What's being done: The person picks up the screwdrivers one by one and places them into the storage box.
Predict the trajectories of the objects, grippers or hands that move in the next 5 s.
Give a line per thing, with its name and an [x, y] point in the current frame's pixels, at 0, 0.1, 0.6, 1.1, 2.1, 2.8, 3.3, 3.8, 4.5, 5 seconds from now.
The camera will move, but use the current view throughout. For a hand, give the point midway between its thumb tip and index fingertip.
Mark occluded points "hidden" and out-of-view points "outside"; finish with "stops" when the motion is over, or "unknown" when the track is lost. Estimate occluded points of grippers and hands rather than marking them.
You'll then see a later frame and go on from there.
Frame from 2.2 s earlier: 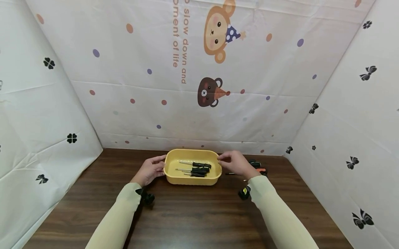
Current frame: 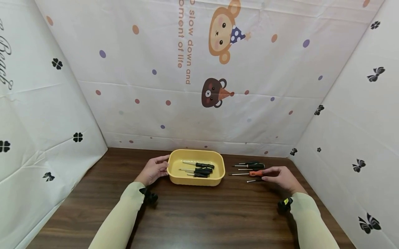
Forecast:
small black screwdriver: [257, 181] [257, 180] [256, 178] [256, 178] [256, 178] [256, 179] [255, 179] [250, 175] [231, 166] [217, 164]
right hand: [264, 177] [264, 177] [264, 180] [264, 183] [264, 185] [264, 185] [264, 186] [259, 179] [240, 169] [226, 167]

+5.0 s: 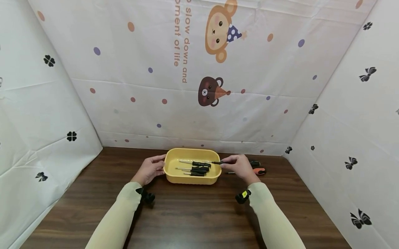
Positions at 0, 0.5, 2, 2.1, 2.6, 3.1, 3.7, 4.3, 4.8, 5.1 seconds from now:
small black screwdriver: [214, 163] [205, 161] [196, 165] stops
right hand: [222, 165] [212, 163] [202, 164] [202, 164] [202, 166] [203, 165] [204, 161] [216, 161] [231, 166] [244, 171]

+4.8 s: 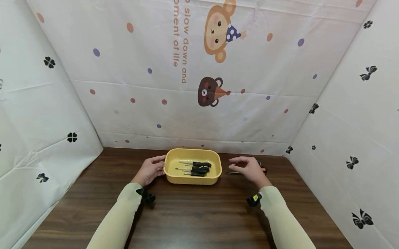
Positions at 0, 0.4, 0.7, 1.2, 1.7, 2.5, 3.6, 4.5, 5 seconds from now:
orange-handled screwdriver: [241, 173] [241, 173] [241, 173] [249, 172] [249, 172] [247, 173] [247, 173] [250, 170] [243, 161]
right hand: [231, 166] [245, 171] [254, 171] [259, 169] [260, 170] [260, 175] [259, 177] [262, 175] [257, 166]

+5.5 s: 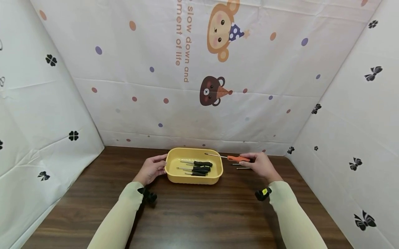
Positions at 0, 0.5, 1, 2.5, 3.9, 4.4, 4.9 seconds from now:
orange-handled screwdriver: [229, 158] [216, 158] [207, 157] [196, 159] stops
right hand: [242, 161] [227, 160] [217, 159] [205, 161] stops

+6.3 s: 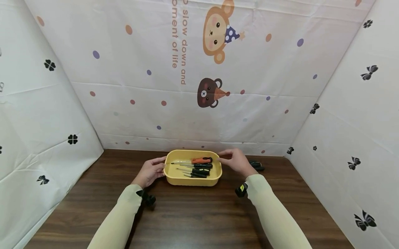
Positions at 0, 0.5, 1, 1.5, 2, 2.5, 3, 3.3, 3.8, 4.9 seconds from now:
black-handled screwdriver: [257, 169] [257, 169] [257, 169] [257, 169] [257, 169] [247, 169] [248, 168] [247, 168] [246, 168] [246, 171]
right hand: [219, 159] [232, 161] [244, 164] [253, 165] [257, 168] [257, 169] [258, 170] [258, 171] [258, 173] [258, 176]

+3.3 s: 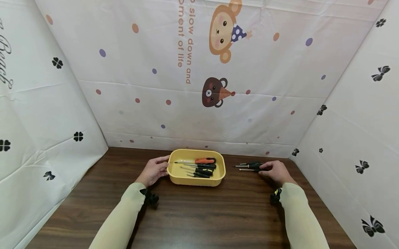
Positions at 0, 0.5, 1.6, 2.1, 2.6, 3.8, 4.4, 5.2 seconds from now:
black-handled screwdriver: [254, 169] [253, 169] [252, 173] [252, 173] [252, 173] [242, 168] [232, 161] [225, 158]
right hand: [262, 172] [262, 174] [262, 177] [262, 178] [261, 178] [255, 172] [247, 164] [238, 159]

